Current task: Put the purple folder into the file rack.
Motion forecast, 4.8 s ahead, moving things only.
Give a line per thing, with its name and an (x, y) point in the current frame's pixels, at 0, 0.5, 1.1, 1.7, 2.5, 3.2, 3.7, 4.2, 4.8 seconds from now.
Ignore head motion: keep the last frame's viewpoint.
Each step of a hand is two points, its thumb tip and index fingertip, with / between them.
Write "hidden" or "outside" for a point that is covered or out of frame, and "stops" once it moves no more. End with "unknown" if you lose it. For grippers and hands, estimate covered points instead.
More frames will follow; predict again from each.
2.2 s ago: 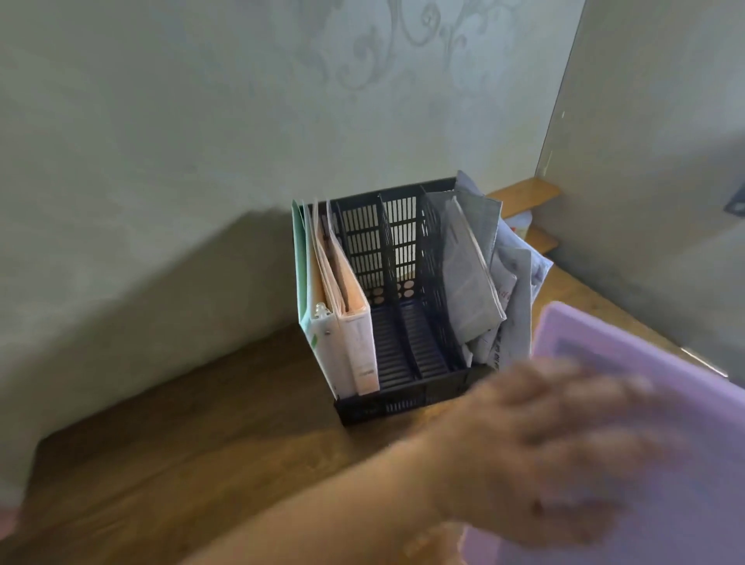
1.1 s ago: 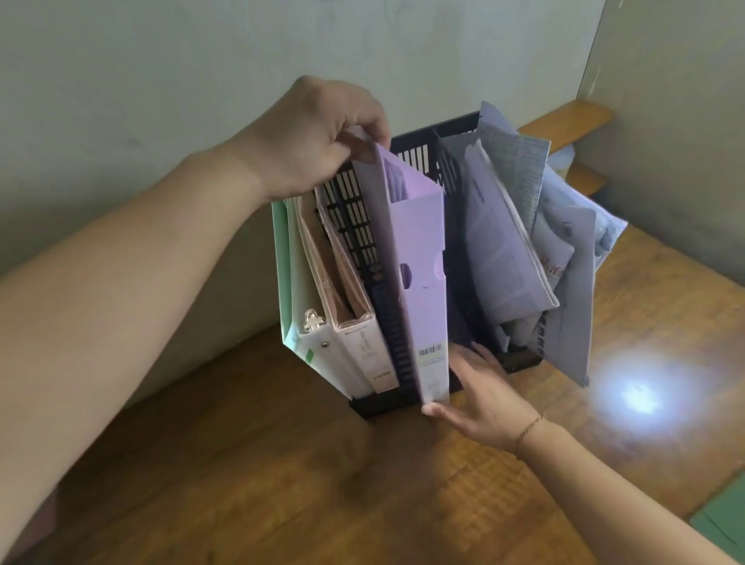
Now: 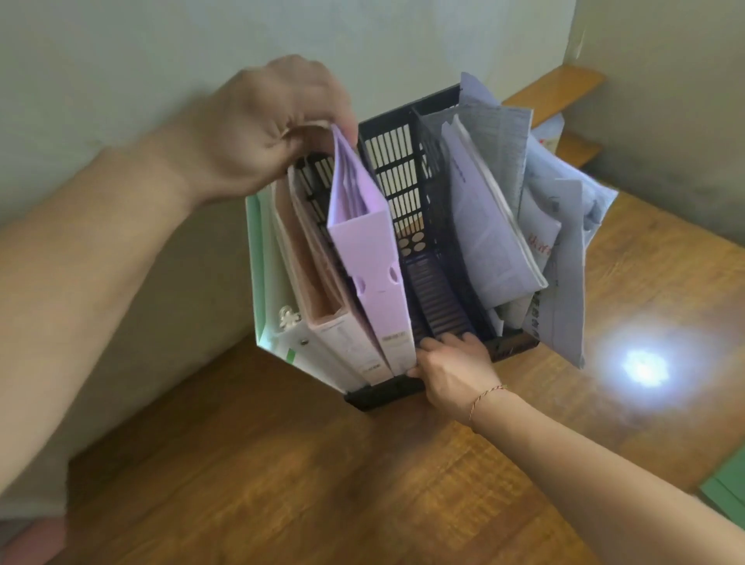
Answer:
purple folder: (370, 245) (355, 230) (356, 254) (378, 291) (371, 312) (371, 313) (401, 290) (420, 323) (404, 324)
left hand: (347, 130)/(347, 137) (317, 158)/(338, 154) (345, 155)/(317, 167) (336, 217)/(331, 218) (354, 251)/(334, 232) (358, 262)/(330, 235) (371, 204)/(380, 214) (357, 135)/(371, 147) (351, 165)/(337, 180)
right hand: (408, 364)/(408, 356) (385, 365)/(402, 300) (404, 376)/(398, 320) (426, 409)/(429, 377) (378, 269)/(367, 275) (377, 283)/(370, 281) (406, 275)/(383, 268) (451, 346)/(396, 292) (428, 356)/(375, 324)

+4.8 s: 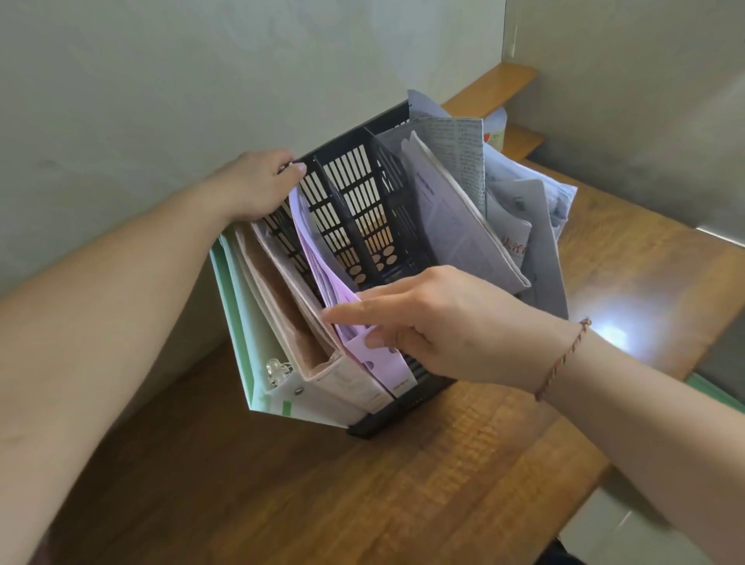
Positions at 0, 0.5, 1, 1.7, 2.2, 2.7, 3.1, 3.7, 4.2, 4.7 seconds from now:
purple folder: (349, 303) (355, 303) (370, 297) stops
pink binder: (314, 332) (314, 332) (309, 326) (313, 306) (299, 322) (302, 316) (328, 324) stops
white ring binder: (277, 361) (277, 361) (285, 361) (294, 365) (281, 372) (282, 377) (290, 387) (283, 370) (295, 362) (295, 362)
mint green folder: (239, 332) (239, 332) (205, 279) (213, 304) (241, 353) (249, 350) (249, 358) (214, 366) (209, 363) (180, 328)
left hand: (301, 164)/(290, 180) (255, 141)/(254, 149) (309, 386)/(270, 351) (319, 399)/(312, 369) (295, 434)/(260, 368) (294, 401)/(262, 346) (300, 409)/(258, 343) (375, 453)/(303, 377) (370, 419)/(348, 406) (360, 427)/(297, 366)
right hand: (368, 328)/(319, 303) (372, 367)/(331, 307) (315, 391)/(321, 370) (337, 384)/(339, 374) (273, 425)/(281, 368) (268, 408)/(265, 358) (274, 430)/(272, 382) (283, 426)/(205, 363) (285, 434)/(231, 370) (225, 398)/(210, 335)

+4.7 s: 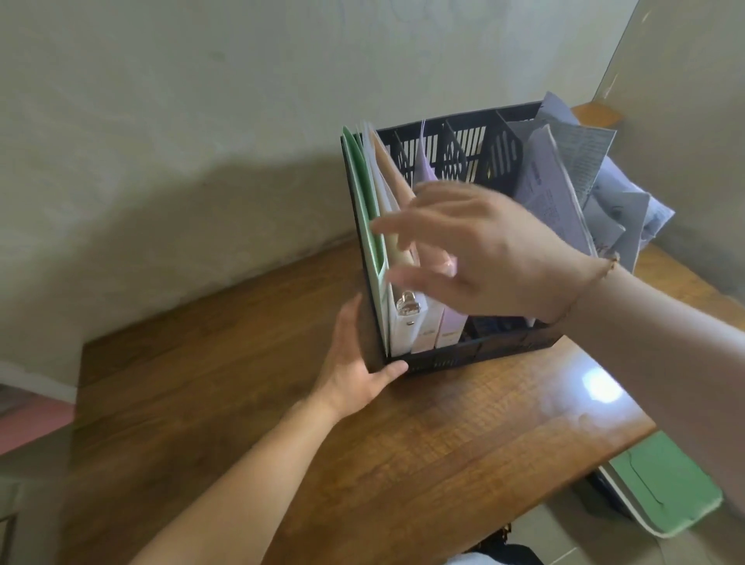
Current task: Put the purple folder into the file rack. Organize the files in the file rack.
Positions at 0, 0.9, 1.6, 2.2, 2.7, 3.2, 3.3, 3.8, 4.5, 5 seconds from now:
left hand: (409, 356)/(366, 293) (420, 291)/(456, 190) (427, 313)/(470, 198) (427, 297)/(474, 193) (421, 294)/(464, 186) (431, 280)/(474, 186) (430, 281)/(475, 189) (428, 281)/(476, 186) (513, 194)/(504, 172) (608, 231)/(579, 226)
right hand: (386, 255)/(377, 211) (412, 363)/(440, 348) (411, 379)/(439, 344) (407, 370)/(437, 341) (406, 364)/(436, 342) (404, 362)/(435, 337) (405, 363)/(436, 338) (408, 367)/(437, 337) (604, 316)/(601, 315) (601, 297)/(583, 285)

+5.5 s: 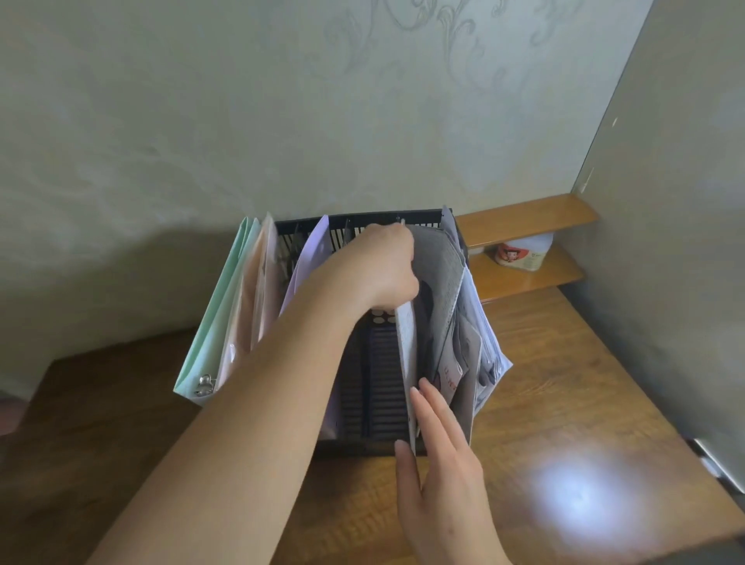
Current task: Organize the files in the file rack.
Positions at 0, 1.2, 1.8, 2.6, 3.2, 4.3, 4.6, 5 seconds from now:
bunch of folded newspapers: (428, 326) (442, 340) (446, 350) (444, 360) (433, 354) stops
left hand: (393, 272)/(399, 264) (403, 297)/(397, 305) (431, 325)/(435, 304) (429, 315)/(430, 316) (414, 315)/(423, 285) (405, 330)/(414, 330) (421, 318)/(415, 310) (420, 324)/(430, 314)
right hand: (400, 444)/(409, 384) (409, 422)/(404, 437) (423, 416)/(426, 406) (454, 439)/(453, 425) (423, 427)/(416, 434) (430, 402)/(425, 409) (419, 452)/(416, 452) (422, 461)/(416, 453)

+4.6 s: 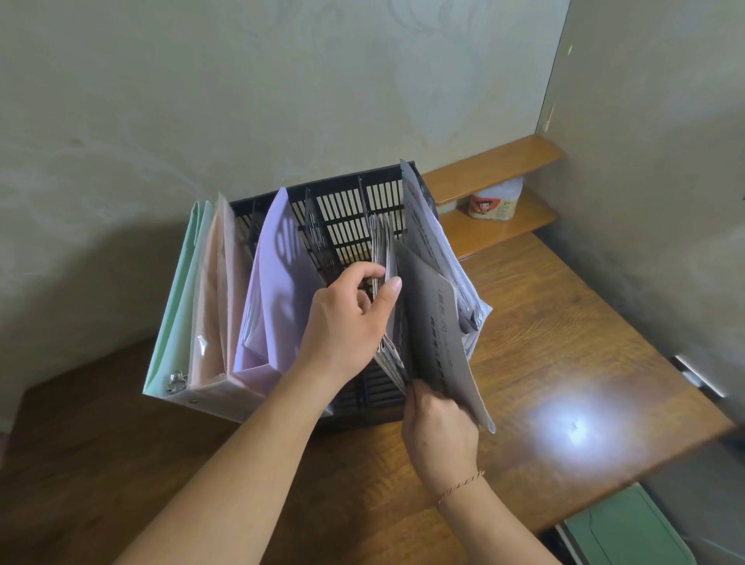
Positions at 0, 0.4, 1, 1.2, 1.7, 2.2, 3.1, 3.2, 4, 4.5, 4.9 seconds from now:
bunch of folded newspapers: (413, 315) (416, 315) (413, 317) (414, 315) (412, 313) (410, 313) (414, 310) (410, 315) (407, 324) (412, 328) (404, 327)
stack of white printed papers: (449, 266) (449, 266) (449, 266) (449, 266) (449, 266) (449, 266) (449, 266) (449, 266) (428, 277) (430, 278) (424, 279)
left hand: (395, 277)/(389, 270) (396, 284)/(404, 272) (390, 292)/(401, 292) (396, 291)/(406, 291) (406, 286)/(398, 296) (405, 284)/(390, 286) (409, 297)/(406, 301) (416, 286)/(410, 281) (413, 287)/(407, 285) (415, 292)/(410, 253) (393, 305)/(395, 250)
right hand: (415, 412)/(413, 413) (420, 421)/(412, 414) (445, 461)/(459, 454) (447, 422)/(445, 404) (424, 372)/(430, 385) (423, 406)/(425, 410) (436, 369)/(442, 388) (431, 368)/(440, 399) (435, 373)/(437, 384) (446, 357)/(458, 344) (423, 366)/(470, 313)

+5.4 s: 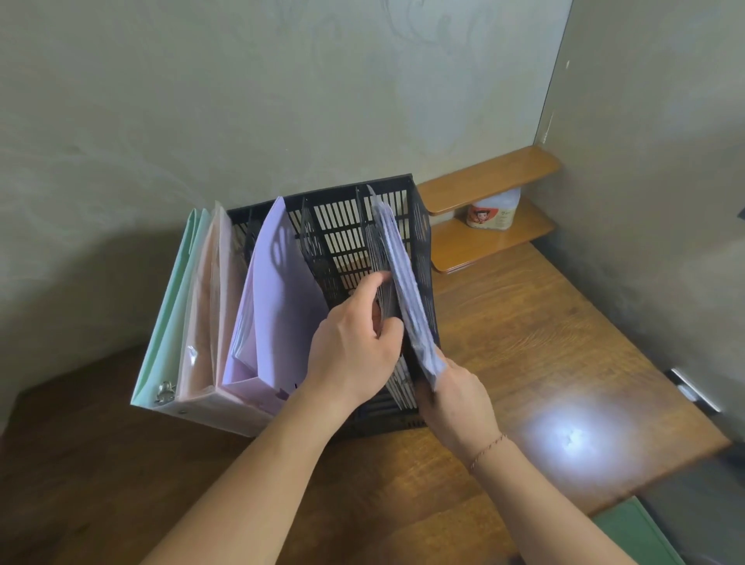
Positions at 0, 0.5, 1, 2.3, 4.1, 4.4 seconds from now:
bunch of folded newspapers: (396, 344) (395, 361) (408, 357) (430, 319) (384, 312) (377, 323)
stack of white printed papers: (409, 291) (408, 291) (419, 270) (631, 347) (485, 278) (398, 255)
left hand: (391, 310)/(392, 266) (402, 269)/(384, 230) (430, 275)/(404, 232) (543, 374)/(525, 348) (457, 360)/(405, 308) (439, 414)/(412, 350)
right hand: (418, 376)/(415, 349) (421, 384)/(424, 334) (429, 360)/(431, 319) (637, 397)/(656, 373) (523, 382)/(510, 337) (422, 338)/(410, 303)

